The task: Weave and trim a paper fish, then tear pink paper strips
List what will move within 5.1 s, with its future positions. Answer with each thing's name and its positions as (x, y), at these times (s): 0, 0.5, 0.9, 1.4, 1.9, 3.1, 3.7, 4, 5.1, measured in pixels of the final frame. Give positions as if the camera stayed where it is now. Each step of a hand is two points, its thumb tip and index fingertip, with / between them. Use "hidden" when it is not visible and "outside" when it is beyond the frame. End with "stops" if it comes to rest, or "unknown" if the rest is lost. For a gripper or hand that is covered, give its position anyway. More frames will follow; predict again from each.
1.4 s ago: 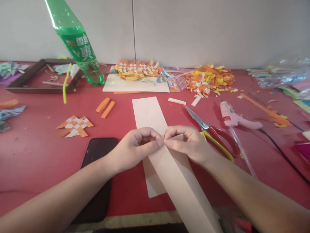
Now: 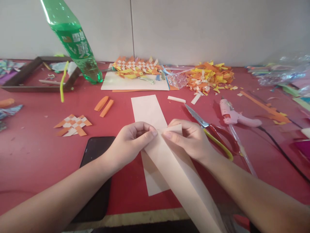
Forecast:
pale pink paper strip: (180, 180) (178, 177) (175, 175) (174, 174) (173, 172) (165, 166) (162, 164) (162, 161) (157, 151)
left hand: (158, 130)/(155, 136) (156, 125)/(155, 131) (155, 126)/(147, 135) (153, 125)/(146, 135) (158, 129)/(158, 136) (159, 130)/(160, 134) (152, 122)/(154, 122) (156, 127)/(157, 133) (160, 133)/(161, 133)
right hand: (164, 132)/(170, 138) (167, 129)/(165, 126) (167, 129)/(164, 124) (167, 128)/(165, 123) (170, 125)/(167, 120) (171, 124)/(169, 121) (167, 128)/(164, 123) (170, 123)/(168, 119) (174, 120)/(167, 126)

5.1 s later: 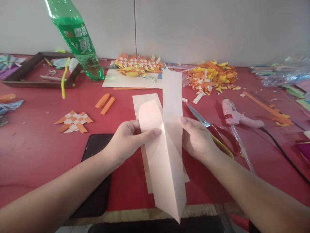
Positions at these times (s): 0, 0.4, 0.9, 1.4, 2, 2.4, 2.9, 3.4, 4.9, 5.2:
pale pink paper strip: (158, 149) (157, 147) (158, 146) (158, 150) (156, 144) (158, 141) (158, 138) (151, 130) (134, 122) (142, 130)
left hand: (161, 131)/(162, 131) (158, 126)/(160, 126) (162, 133)/(163, 134) (157, 128)/(158, 129) (160, 130)/(161, 128) (164, 137)/(168, 138) (158, 130)/(165, 139) (162, 136)/(168, 136) (149, 122)/(148, 123) (160, 139)/(161, 133)
right hand: (176, 118)/(169, 124) (168, 128)/(167, 124) (173, 123)/(170, 122) (170, 127)/(168, 123) (170, 129)/(167, 126) (174, 125)/(169, 126) (173, 126)/(171, 124) (173, 131)/(170, 130) unknown

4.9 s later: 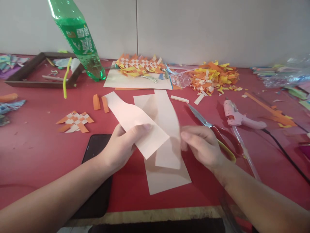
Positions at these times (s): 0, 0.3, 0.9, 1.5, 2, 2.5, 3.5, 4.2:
pale pink paper strip: (136, 123) (144, 130) (158, 139) (174, 126) (182, 133) (187, 137) (187, 137) (195, 116)
left hand: (151, 123)/(150, 124) (162, 140)/(162, 134) (177, 172)/(179, 160) (143, 112)/(144, 111) (155, 127)/(155, 119) (151, 125)/(155, 122) (164, 141)/(165, 129) (156, 126)/(148, 125)

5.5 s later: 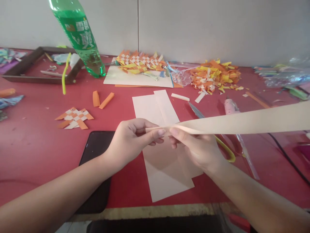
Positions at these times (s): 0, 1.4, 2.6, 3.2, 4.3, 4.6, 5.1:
pale pink paper strip: (225, 124) (228, 120) (221, 103) (215, 96) (217, 105) (217, 99) (211, 98)
left hand: (167, 130)/(162, 133) (162, 129)/(153, 127) (167, 133)/(162, 137) (169, 147)/(161, 154) (149, 115)/(148, 123) (167, 142)/(165, 136) (169, 141)/(166, 141)
right hand: (172, 129)/(171, 137) (179, 121)/(183, 128) (171, 128)/(171, 134) (165, 138)/(164, 141) (193, 109)/(199, 121) (168, 136)/(166, 137) (175, 128)/(178, 136)

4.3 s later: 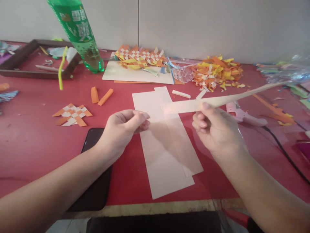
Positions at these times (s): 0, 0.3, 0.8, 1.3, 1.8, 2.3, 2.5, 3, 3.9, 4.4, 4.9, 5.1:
pale pink paper strip: (220, 101) (221, 95) (215, 94) (187, 108) (189, 105) (179, 118) (181, 117) (171, 130) (165, 137) (157, 149) (151, 159) (149, 167)
left hand: (150, 112)/(149, 120) (168, 139)/(166, 134) (170, 138)/(167, 138) (171, 144)/(167, 144) (169, 139)/(163, 142) (169, 140)/(161, 144) (170, 139)/(164, 142) (170, 139)/(162, 145) (171, 139)/(163, 142) (170, 138)/(159, 143) (170, 139)/(160, 143) (171, 139)/(163, 142)
right hand: (195, 106)/(201, 118) (169, 133)/(167, 134) (177, 126)/(179, 133) (173, 128)/(181, 137) (169, 132)/(171, 137) (173, 126)/(177, 133) (172, 129)/(179, 136) (173, 127)/(180, 134) (171, 134)/(175, 139) (175, 128)/(179, 135) (173, 128)/(178, 135) (170, 134)/(173, 140)

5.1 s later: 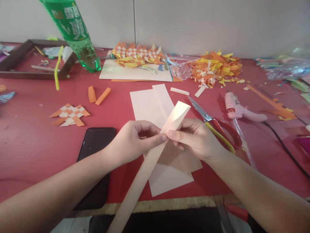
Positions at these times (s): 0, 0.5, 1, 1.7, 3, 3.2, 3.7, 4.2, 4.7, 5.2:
pale pink paper strip: (147, 165) (145, 169) (143, 171) (180, 154) (191, 174) (190, 172) (188, 165) (174, 139) (159, 130) (147, 114)
left hand: (169, 137)/(161, 140) (167, 136)/(156, 142) (167, 137)/(154, 143) (163, 126)/(160, 128) (170, 140)/(165, 141) (167, 133)/(162, 136) (157, 119)/(153, 123) (148, 102)/(140, 111) (163, 119)/(155, 124) (161, 120)/(155, 129)
right hand: (168, 131)/(172, 138) (186, 109)/(185, 117) (185, 108)/(188, 115) (167, 130)/(170, 133) (167, 135)/(170, 137) (168, 135)/(171, 137) (169, 135)/(173, 136) (173, 131)/(177, 134) (167, 134)/(172, 136) (170, 131)/(173, 135)

